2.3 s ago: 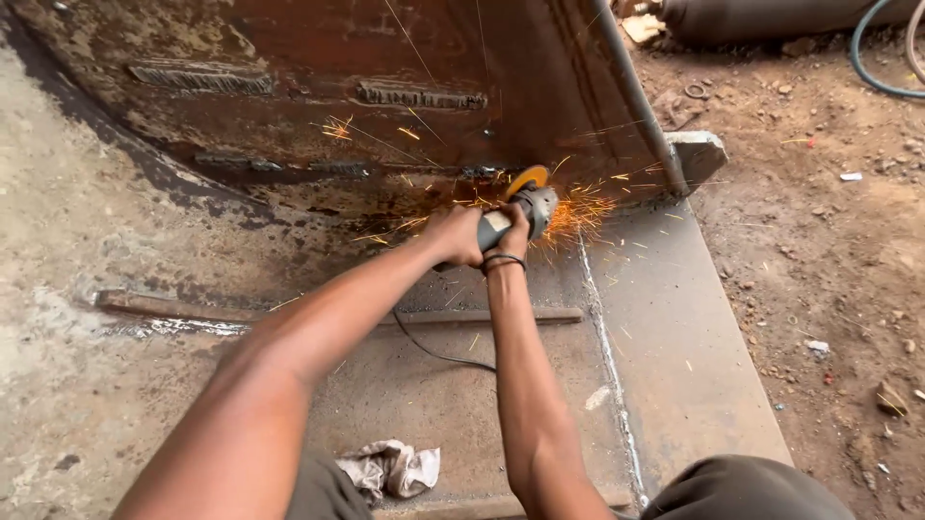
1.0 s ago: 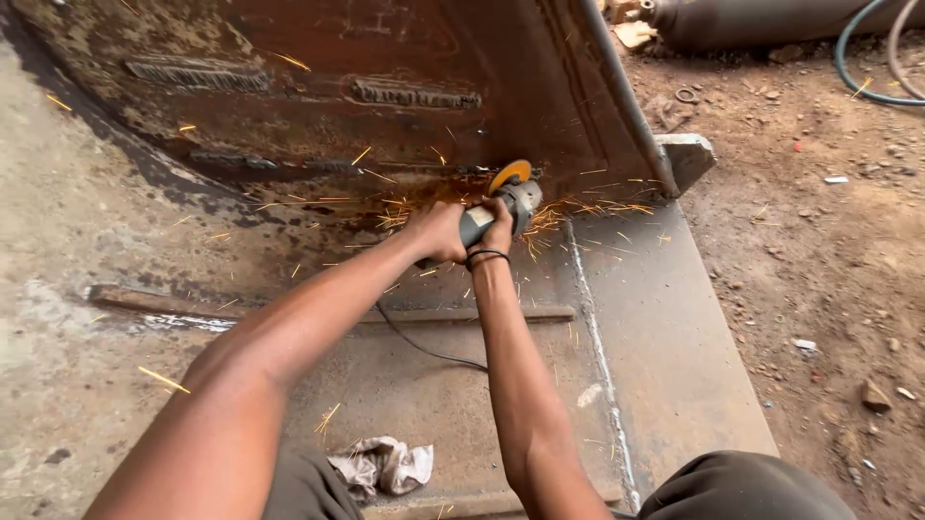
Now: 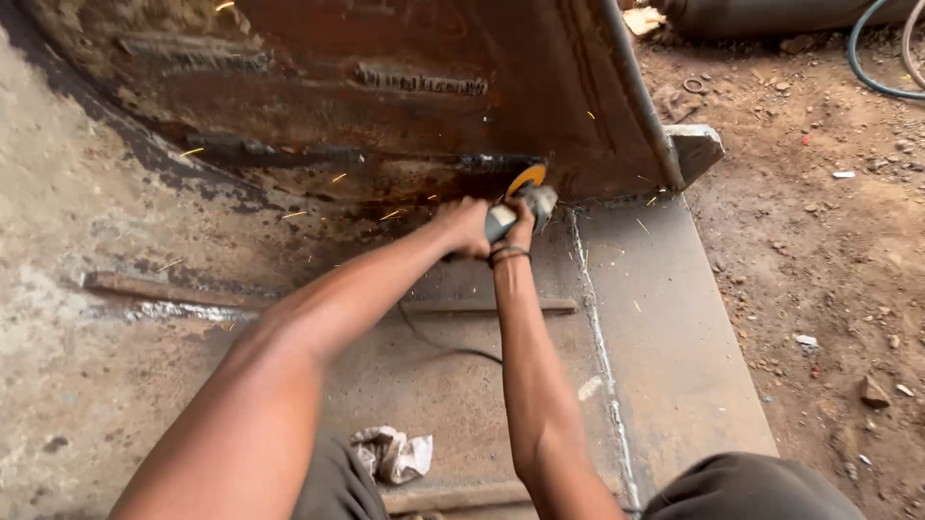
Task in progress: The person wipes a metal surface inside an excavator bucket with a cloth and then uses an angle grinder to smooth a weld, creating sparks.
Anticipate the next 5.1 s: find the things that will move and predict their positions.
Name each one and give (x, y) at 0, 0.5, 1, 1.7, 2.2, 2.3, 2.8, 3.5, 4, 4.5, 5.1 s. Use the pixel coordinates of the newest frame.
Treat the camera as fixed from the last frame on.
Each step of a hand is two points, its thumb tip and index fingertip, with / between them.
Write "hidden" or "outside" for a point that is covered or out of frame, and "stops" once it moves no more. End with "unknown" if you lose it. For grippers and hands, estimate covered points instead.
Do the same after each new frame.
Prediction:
corded angle grinder with orange disc: (513, 214) (502, 224) (503, 220) (514, 226) (506, 225) (503, 225) (494, 213) (489, 208) (504, 206) (505, 201) (496, 214)
left hand: (491, 257)/(477, 224) (474, 261)/(468, 234) (476, 262)/(467, 232) (486, 263)/(478, 236) (481, 266)/(476, 235) (482, 265)/(475, 233) (468, 252)/(462, 222) (471, 254)/(459, 222) (478, 250)/(467, 216) (481, 247)/(468, 211) (472, 258)/(462, 229)
right hand: (510, 196)/(504, 197) (500, 204)/(494, 205) (500, 203)/(495, 204) (511, 205)/(506, 208) (507, 205)/(500, 208) (508, 204)/(501, 207) (496, 189)/(489, 193) (495, 189)/(486, 192) (500, 186)/(496, 189) (502, 185)/(497, 187) (495, 198)/(488, 200)

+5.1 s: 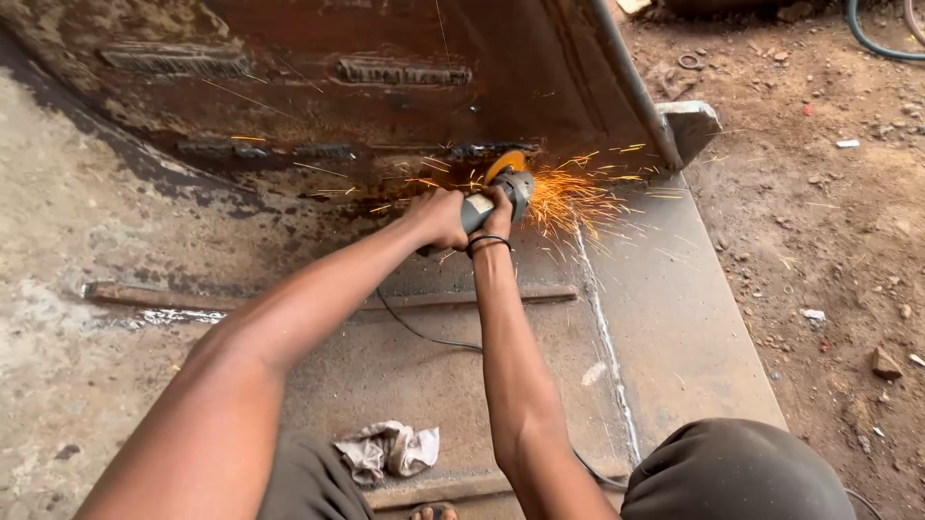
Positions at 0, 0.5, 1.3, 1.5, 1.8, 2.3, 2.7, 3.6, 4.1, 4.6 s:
corded angle grinder with orange disc: (487, 204) (506, 200) (491, 212) (495, 208) (496, 207) (493, 194) (502, 187) (500, 205) (475, 202) (416, 222)
left hand: (464, 250)/(453, 221) (481, 244)/(466, 215) (467, 256)/(454, 227) (469, 253)/(458, 227) (470, 253)/(461, 226) (463, 240)/(455, 210) (474, 236)/(461, 205) (478, 251)/(458, 222) (449, 249)/(435, 222) (414, 275)/(386, 249)
right hand: (486, 187)/(479, 190) (503, 182)/(497, 185) (487, 193)/(483, 196) (491, 193)/(488, 194) (491, 191)/(488, 193) (490, 178)/(485, 181) (498, 171)/(492, 174) (495, 187)/(491, 190) (473, 183)/(468, 185) (416, 201)/(408, 203)

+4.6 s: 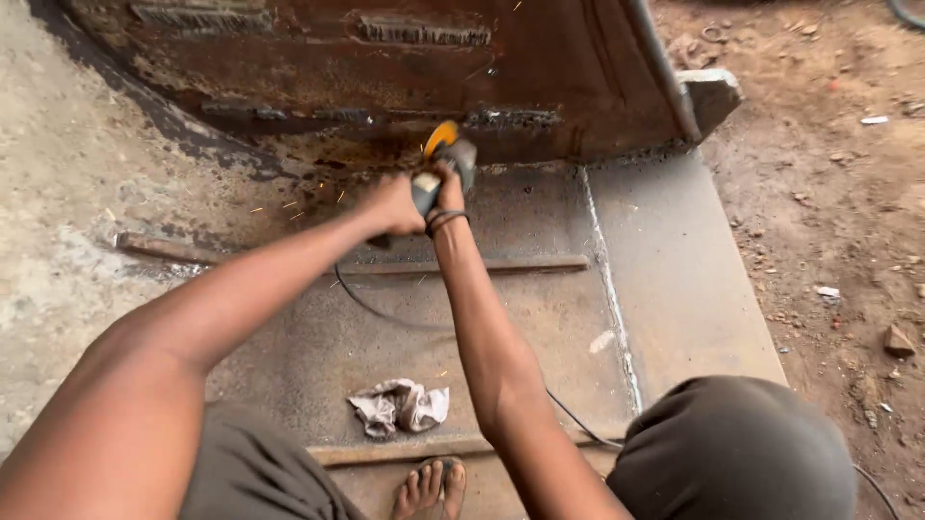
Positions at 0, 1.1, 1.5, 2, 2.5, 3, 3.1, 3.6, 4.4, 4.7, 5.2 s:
corded angle grinder with orange disc: (432, 182) (513, 213) (505, 212) (504, 216) (503, 210) (498, 211) (502, 211) (496, 204) stops
left hand: (429, 232)/(402, 206) (526, 258)/(506, 244) (519, 255)/(493, 241) (509, 264)/(485, 244) (510, 261)/(486, 241) (523, 262)/(490, 231) (524, 261)/(491, 233) (523, 249)/(491, 222) (491, 230)/(505, 222) (515, 238)/(504, 226) (532, 248)/(499, 223)
right hand: (433, 162)/(425, 165) (495, 207)/(518, 210) (487, 203)/(515, 208) (492, 201)/(518, 218) (491, 199)/(518, 215) (482, 221)/(488, 219) (483, 222)/(492, 221) (476, 215)/(493, 212) (482, 218)/(499, 216) stops

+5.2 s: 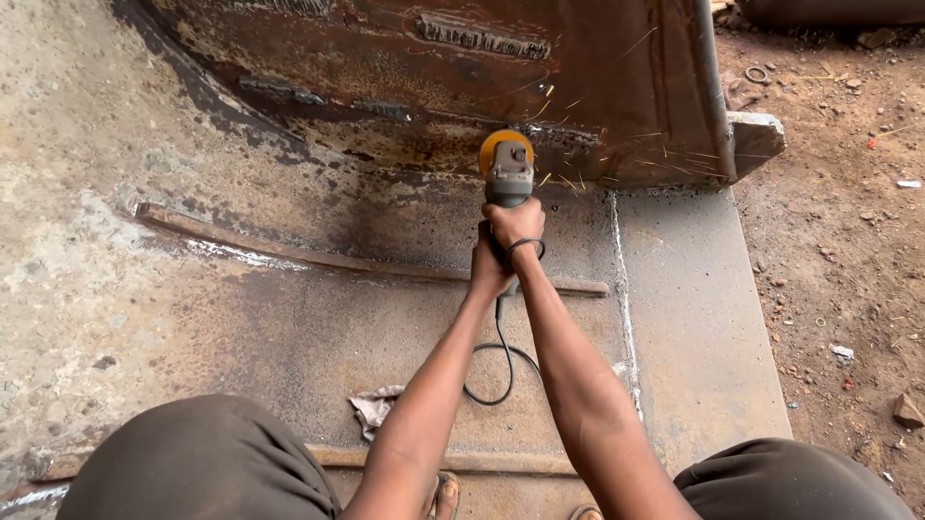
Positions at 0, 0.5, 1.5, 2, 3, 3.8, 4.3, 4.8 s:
corded angle grinder with orange disc: (509, 199) (509, 195) (581, 179) (573, 178) stops
left hand: (533, 248)/(502, 219) (534, 246)/(504, 220) (613, 208)/(581, 187) (626, 182)/(587, 169) (624, 184)/(574, 171) (627, 188)/(582, 172) (624, 185)/(587, 176) (623, 186)/(579, 176)
right hand: (489, 206)/(503, 208) (488, 204)/(505, 205) (561, 199)/(570, 172) (556, 197)/(567, 175) (551, 197)/(564, 181) stops

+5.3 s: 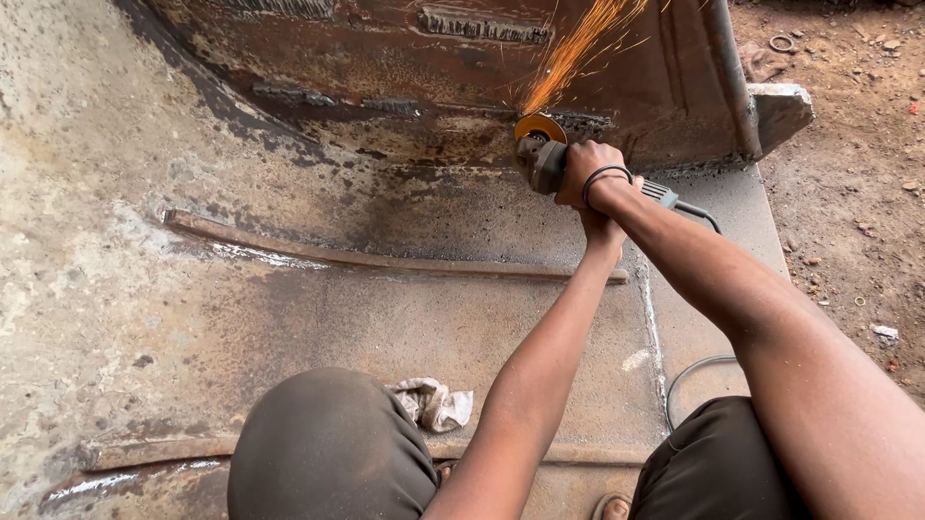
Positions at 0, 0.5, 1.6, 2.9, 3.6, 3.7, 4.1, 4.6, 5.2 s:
corded angle grinder with orange disc: (584, 175) (581, 175) (573, 171) (582, 175) (594, 179) (592, 177) (598, 181) (616, 177) (618, 180)
left hand: (640, 180)/(586, 171) (638, 177)/(581, 167) (630, 171)/(593, 163) (636, 186)/(600, 173) (653, 185)/(605, 171) (654, 189)/(608, 174) (655, 194)/(612, 178) (673, 187)/(633, 176) (676, 190)/(636, 171)
right hand: (566, 197)/(580, 182) (562, 198)/(579, 180) (552, 189)/(568, 167) (559, 199)/(573, 179) (573, 200)/(590, 180) (572, 200)/(590, 181) (576, 200)/(591, 181) (589, 197)/(607, 177) (593, 200)/(611, 180)

